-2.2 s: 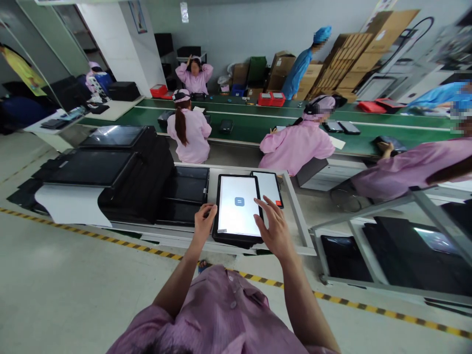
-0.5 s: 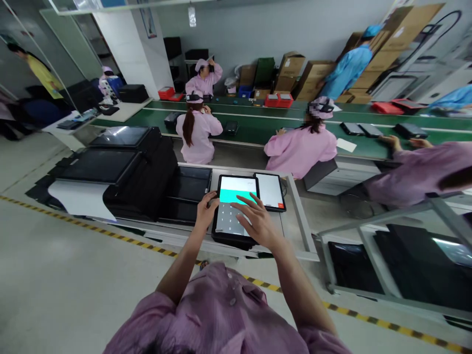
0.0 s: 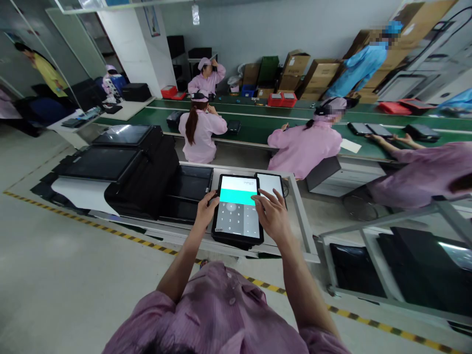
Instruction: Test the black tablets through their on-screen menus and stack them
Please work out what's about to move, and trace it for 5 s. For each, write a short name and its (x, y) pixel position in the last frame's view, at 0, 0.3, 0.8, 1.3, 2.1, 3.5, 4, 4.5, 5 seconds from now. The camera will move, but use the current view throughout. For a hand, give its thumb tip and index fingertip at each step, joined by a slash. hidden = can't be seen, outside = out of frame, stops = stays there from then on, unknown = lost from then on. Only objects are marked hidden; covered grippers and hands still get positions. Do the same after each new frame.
right hand: (257, 202)/(249, 198) (256, 201)/(247, 197) (264, 198)/(258, 187) (256, 190)/(251, 184) (256, 191)/(249, 186) (251, 191)/(247, 185) (251, 185)/(245, 182) (254, 194)/(249, 190) (253, 197)/(247, 194)

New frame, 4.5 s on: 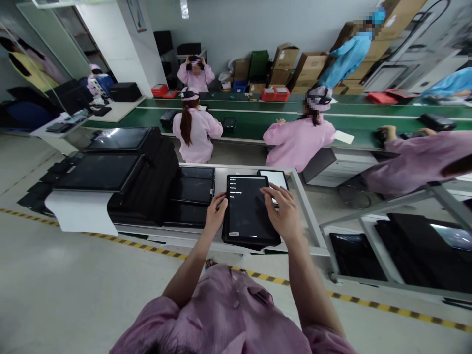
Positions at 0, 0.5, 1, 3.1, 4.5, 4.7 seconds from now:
black tablet: (250, 208) (249, 209) (251, 209) hidden (279, 186) (279, 186)
right hand: (266, 195)/(260, 190) (265, 198)/(258, 194) (290, 201)/(284, 196) unknown

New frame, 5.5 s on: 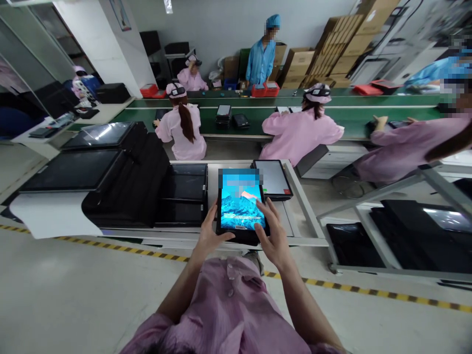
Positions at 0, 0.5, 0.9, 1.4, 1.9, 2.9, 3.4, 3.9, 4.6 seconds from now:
left hand: (232, 233)/(218, 202) (222, 227)/(218, 206) (228, 232)/(218, 206) (216, 221)/(219, 210) (216, 222)/(220, 210) (213, 220)/(216, 209) (220, 224)/(220, 206) (213, 220)/(217, 209) (215, 221)/(220, 211)
right hand: (256, 223)/(257, 203) (262, 220)/(259, 204) (262, 235)/(250, 230) (252, 229)/(242, 222) (251, 226)/(241, 219) (251, 218)/(247, 210) (246, 218)/(244, 208) (247, 218)/(243, 205) (255, 210)/(248, 202)

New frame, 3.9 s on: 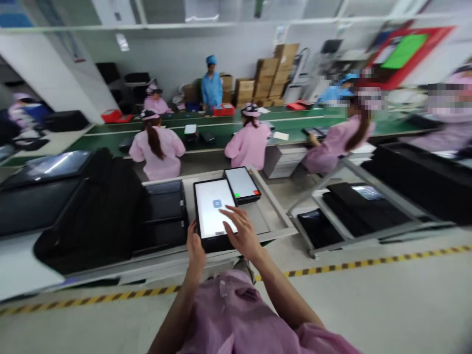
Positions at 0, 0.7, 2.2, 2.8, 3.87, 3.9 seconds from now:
left hand: (193, 234)/(197, 222) (195, 234)/(200, 223) (195, 212)/(196, 206) (199, 205)/(198, 198) (194, 207)/(196, 204) (194, 207)/(196, 204)
right hand: (224, 222)/(218, 212) (229, 214)/(222, 208) (223, 209)/(214, 204) (228, 200)/(222, 197) (232, 196)/(228, 189) (232, 196)/(228, 189)

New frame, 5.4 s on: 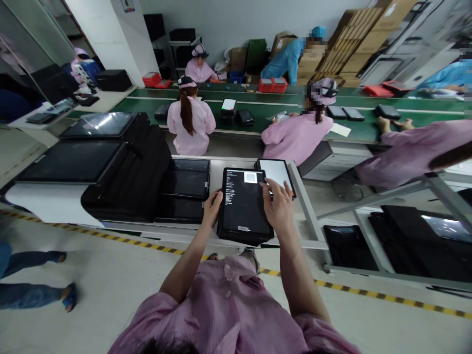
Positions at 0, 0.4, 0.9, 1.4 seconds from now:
right hand: (265, 188)/(261, 179) (259, 187)/(258, 174) (261, 188)/(266, 171) (256, 192)/(248, 192)

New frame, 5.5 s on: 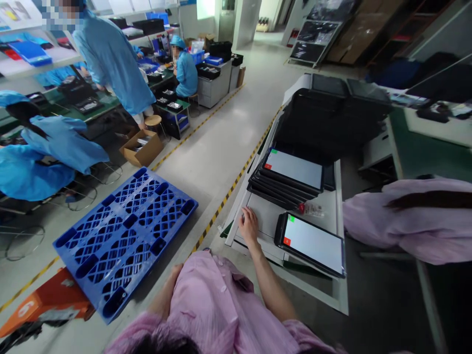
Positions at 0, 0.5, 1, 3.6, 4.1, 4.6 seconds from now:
black tablet: (293, 170) (293, 170) (293, 173) (322, 244) stops
black tablet: hidden hidden hidden (284, 191) (286, 184) (288, 179)
right hand: (242, 216)/(240, 208) (243, 219)/(239, 211) (250, 213)/(251, 209) (289, 199)/(291, 205) (296, 199)/(306, 212) (303, 187)/(317, 200)

